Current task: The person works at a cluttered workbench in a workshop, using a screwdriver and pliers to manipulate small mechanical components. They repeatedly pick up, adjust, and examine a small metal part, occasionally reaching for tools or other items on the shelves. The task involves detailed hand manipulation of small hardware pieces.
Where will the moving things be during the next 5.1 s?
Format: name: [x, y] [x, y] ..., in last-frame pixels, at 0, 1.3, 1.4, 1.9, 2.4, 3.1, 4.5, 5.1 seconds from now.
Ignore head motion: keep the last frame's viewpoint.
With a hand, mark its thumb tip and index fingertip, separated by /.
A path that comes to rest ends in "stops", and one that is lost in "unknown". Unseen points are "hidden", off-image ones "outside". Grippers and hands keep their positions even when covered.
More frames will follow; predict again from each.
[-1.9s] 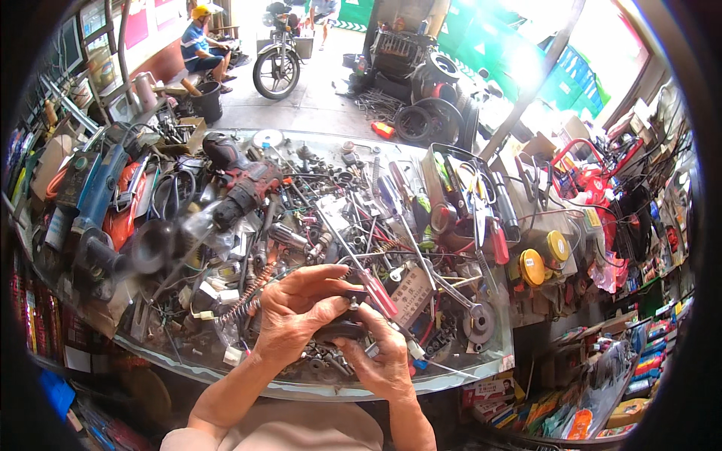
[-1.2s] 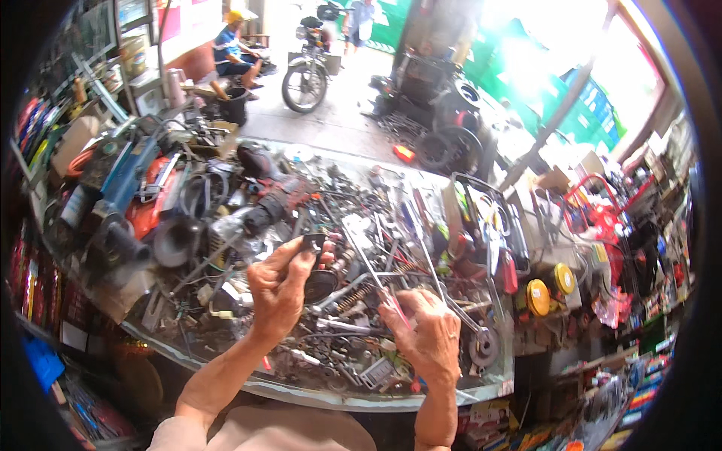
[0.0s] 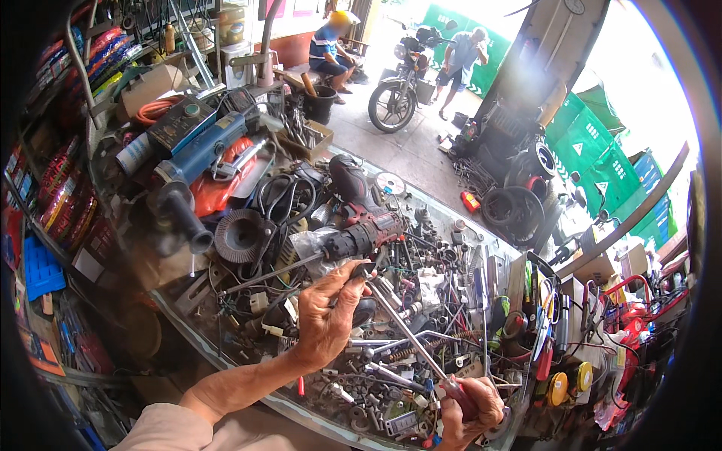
long screwdriver with red handle: [434, 368] [433, 362] [433, 362] [435, 360] [442, 362] [443, 370] [451, 369] [446, 372]
round black horn with mounting bracket: [360, 307] [361, 307] [361, 308] [364, 309] [363, 308] [367, 313] stops
left hand: [359, 281]/[365, 262] [362, 279]/[367, 259] [362, 279]/[367, 259] [365, 283]/[370, 265] [363, 283]/[368, 266] [368, 290]/[370, 273] stops
right hand: [446, 394]/[458, 379] [444, 396]/[459, 377] [443, 395]/[459, 377] [449, 396]/[462, 376] [449, 391]/[484, 382] [468, 406]/[483, 395] [496, 401]/[506, 390] [489, 402]/[501, 395]

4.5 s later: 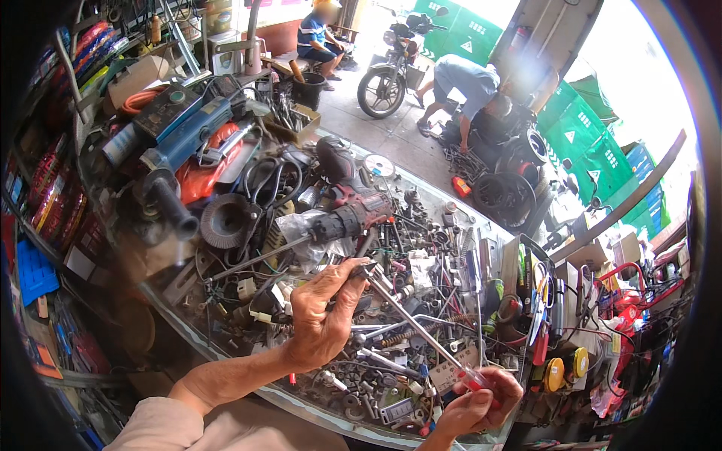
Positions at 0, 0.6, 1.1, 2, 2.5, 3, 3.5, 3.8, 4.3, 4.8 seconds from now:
left hand: [358, 279]/[361, 262] [355, 277]/[357, 257] [356, 278]/[360, 256] [354, 278]/[357, 250] stops
right hand: [492, 386]/[503, 374] [486, 386]/[498, 379] [492, 385]/[495, 379] [469, 392]/[499, 378] [490, 387]/[495, 373] [484, 385]/[488, 377] [484, 383]/[486, 371] [477, 385]/[486, 375] [481, 386]/[488, 375] [485, 380]/[487, 373]

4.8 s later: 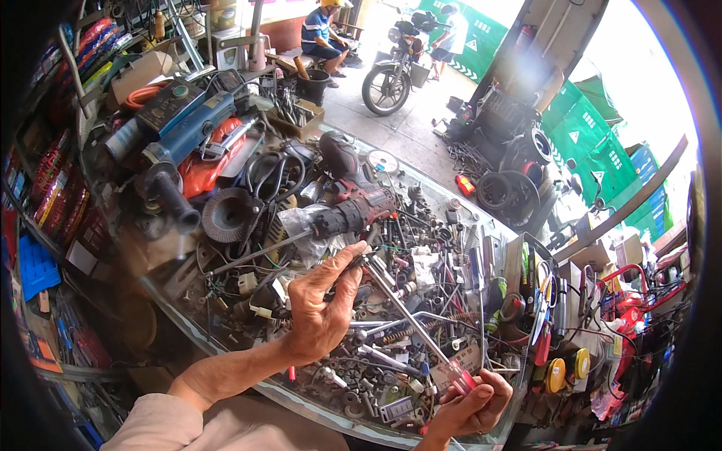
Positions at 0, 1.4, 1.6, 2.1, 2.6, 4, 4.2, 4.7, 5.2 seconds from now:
long screwdriver with red handle: [438, 351] [437, 350] [436, 349] [435, 348] [438, 349] [443, 349] [438, 347] [446, 348] [479, 319]
round black horn with mounting bracket: [359, 293] [359, 293] [357, 292] [356, 290] [358, 292] [356, 294] [356, 293] [356, 296] [341, 278]
left hand: [356, 269]/[361, 242] [355, 270]/[361, 242] [355, 271]/[360, 242] [351, 267]/[355, 239] [355, 270]/[360, 243] [348, 263]/[357, 240] [347, 263]/[356, 240] [349, 264]/[358, 245] [325, 231]/[339, 225]
right hand: [488, 380]/[489, 373] [486, 382]/[491, 369] [473, 379]/[491, 368] [473, 379]/[490, 365] [486, 376]/[491, 368] [464, 375]/[486, 367] [457, 375]/[482, 370] [469, 368]/[481, 367] [509, 352]/[494, 352]

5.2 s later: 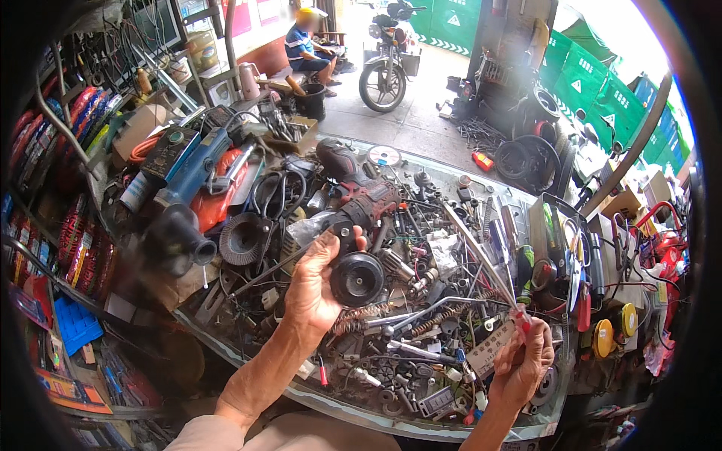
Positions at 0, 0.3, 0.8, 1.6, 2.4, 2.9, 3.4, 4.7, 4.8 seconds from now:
long screwdriver with red handle: [505, 293] [481, 305] [461, 312] [466, 322] [490, 316] [485, 311] [496, 321] [507, 378] [501, 385]
round black horn with mounting bracket: [357, 277] [359, 278] [375, 288] [383, 291] [392, 298] [390, 291] [403, 299] [436, 299] [442, 289]
left hand: [331, 236]/[346, 227] [336, 238]/[351, 228] [355, 249]/[362, 234] [369, 259]/[375, 239] [387, 271]/[394, 247] [378, 270]/[382, 247] [401, 280]/[405, 260] [435, 304]/[427, 285] [435, 293]/[425, 281]
right hand: [542, 324]/[527, 326] [525, 321]/[512, 326] [504, 328]/[497, 332] [485, 352]/[520, 333] [533, 325]/[530, 333] [528, 316]/[523, 324] [541, 324]/[537, 327] [562, 323]/[544, 341] [556, 323]/[540, 343]

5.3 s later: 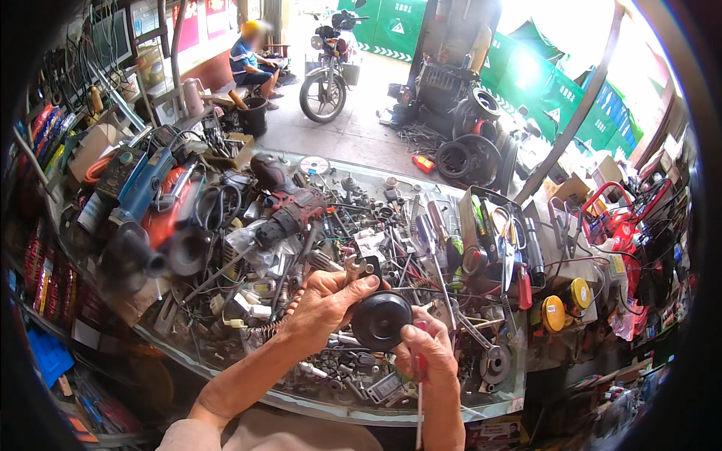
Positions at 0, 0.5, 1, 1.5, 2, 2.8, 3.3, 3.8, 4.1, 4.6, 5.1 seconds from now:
long screwdriver with red handle: [421, 395] [422, 394] [413, 384] [409, 378] [408, 379] [402, 381] [404, 381] [404, 377] [403, 378] [402, 380] [433, 357]
round black horn with mounting bracket: [381, 317] [424, 320] [414, 316] [405, 311] [404, 309] [391, 309] [394, 311] [395, 310] [397, 309] [391, 311] [370, 274]
small flat metal wrench: [353, 274] [357, 276] [369, 281] [378, 268] hidden hidden hidden [380, 284] [374, 280] [371, 276] [349, 244]
left hand: [373, 279]/[384, 289] [357, 267]/[377, 268] [373, 260]/[388, 252] [385, 264]/[394, 251] [396, 274]/[400, 255] [391, 275]/[390, 260] [385, 273]/[391, 259] [387, 269]/[395, 254] [387, 277]/[391, 255] [386, 275]/[388, 252] [360, 244]/[359, 227]
right hand: [408, 325]/[395, 315] [438, 324]/[415, 312] [430, 322]/[412, 311] [421, 319]/[415, 307] [418, 320]/[415, 308] [403, 321]/[401, 313] [405, 320]/[402, 311] [407, 320]/[405, 309] [407, 321]/[404, 310] [405, 324]/[400, 315] [504, 309]/[481, 298]

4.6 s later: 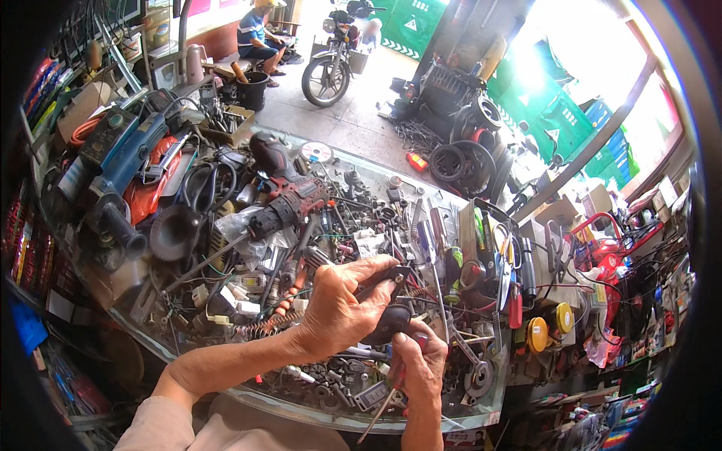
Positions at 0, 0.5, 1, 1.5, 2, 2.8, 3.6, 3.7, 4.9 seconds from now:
long screwdriver with red handle: [393, 391] [423, 368] [450, 310] [446, 310] [446, 309] [444, 312] [437, 319] [437, 319] [450, 316]
round black horn with mounting bracket: [389, 321] [370, 279] [365, 280] [365, 288] [365, 289] [366, 290] [363, 291] [364, 291] [362, 300]
small flat metal wrench: [373, 283] [351, 245] [348, 247] [351, 253] [351, 255] [352, 257] [352, 259] [353, 259] hidden
left hand: [390, 284]/[394, 260] [363, 246]/[364, 228] [356, 248]/[356, 232] [360, 255]/[363, 238] [361, 254]/[363, 240] [363, 256]/[366, 242] [359, 260]/[362, 243] [359, 261]/[362, 244] [368, 265]/[381, 257]
right hand: [401, 335]/[395, 324] [499, 328]/[478, 315] [520, 337]/[500, 314] [512, 337]/[493, 313] [512, 338]/[494, 314] [507, 344]/[498, 320] [501, 360]/[495, 333] [499, 360]/[494, 333] [510, 341]/[498, 326]

